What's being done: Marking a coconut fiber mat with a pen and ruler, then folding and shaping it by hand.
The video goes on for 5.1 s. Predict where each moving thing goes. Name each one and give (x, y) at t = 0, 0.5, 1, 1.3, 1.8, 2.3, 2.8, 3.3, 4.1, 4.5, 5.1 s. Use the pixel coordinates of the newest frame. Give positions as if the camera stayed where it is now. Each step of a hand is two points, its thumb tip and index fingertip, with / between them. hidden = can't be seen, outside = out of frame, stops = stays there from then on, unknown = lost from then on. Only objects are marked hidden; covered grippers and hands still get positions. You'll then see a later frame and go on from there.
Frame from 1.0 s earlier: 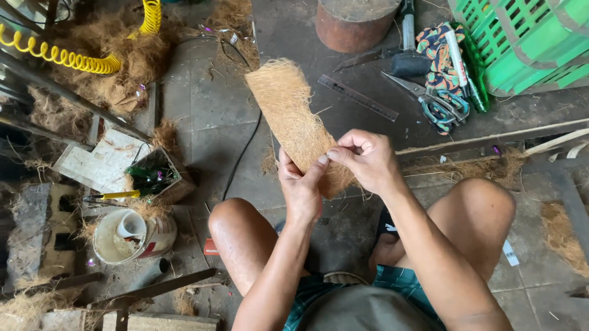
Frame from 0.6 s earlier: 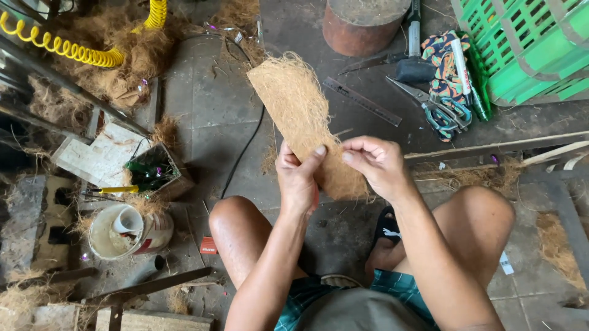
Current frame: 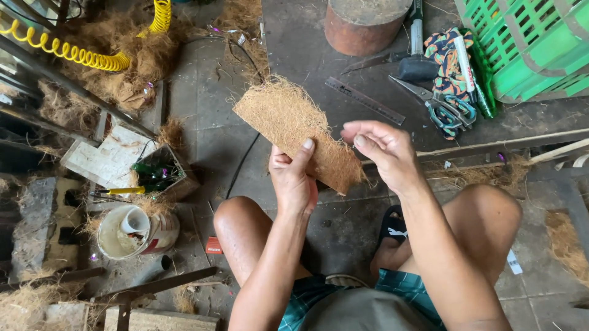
brown coconut fiber mat: (298, 134) (301, 141) (297, 146) (271, 213) (216, 278) (217, 280) (220, 281) (225, 283) stops
left hand: (308, 140)/(296, 134) (323, 145)/(307, 136) (293, 151)/(278, 139) (236, 211)/(228, 193) (190, 290)/(191, 282) (187, 285)/(190, 279) (201, 271)/(209, 277) (211, 281)/(214, 276) (212, 269)/(215, 269) (215, 281)/(214, 277) (211, 279)/(215, 278)
right hand: (353, 139)/(345, 129) (327, 132)/(329, 121) (329, 142)/(327, 135) (289, 197)/(282, 194) (219, 255)/(206, 255) (221, 259)/(218, 266) (224, 261)/(221, 269) (207, 265)/(209, 264) (211, 257)/(236, 260) (216, 269)/(227, 273) (217, 270)/(225, 275)

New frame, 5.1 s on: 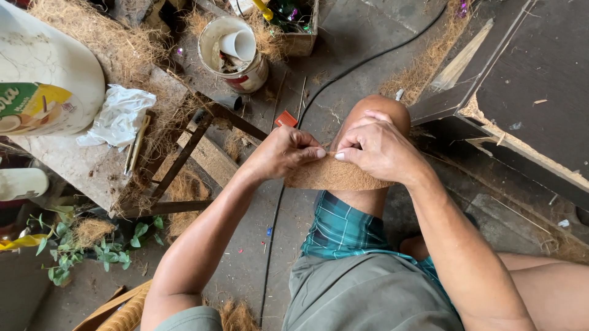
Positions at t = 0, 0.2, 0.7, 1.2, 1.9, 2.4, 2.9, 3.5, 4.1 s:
brown coconut fiber mat: (339, 172) (340, 172) (338, 172) (337, 168) (338, 169) (339, 171) (341, 168) (344, 163) (345, 143)
left hand: (327, 155)/(326, 156) (328, 156)/(326, 156) (327, 152)/(326, 153) (315, 150)/(313, 157) (316, 160)/(315, 157) (314, 157)/(313, 155) (311, 147)/(308, 164) (309, 147)/(309, 152) (318, 114)/(315, 84)
right hand: (337, 151)/(340, 161) (339, 151)/(340, 160) (331, 146)/(330, 156) (333, 149)/(333, 156) (333, 150)/(332, 155) (326, 151)/(324, 155) (329, 149)/(331, 156) (352, 126)/(346, 137) (340, 125)/(343, 128)

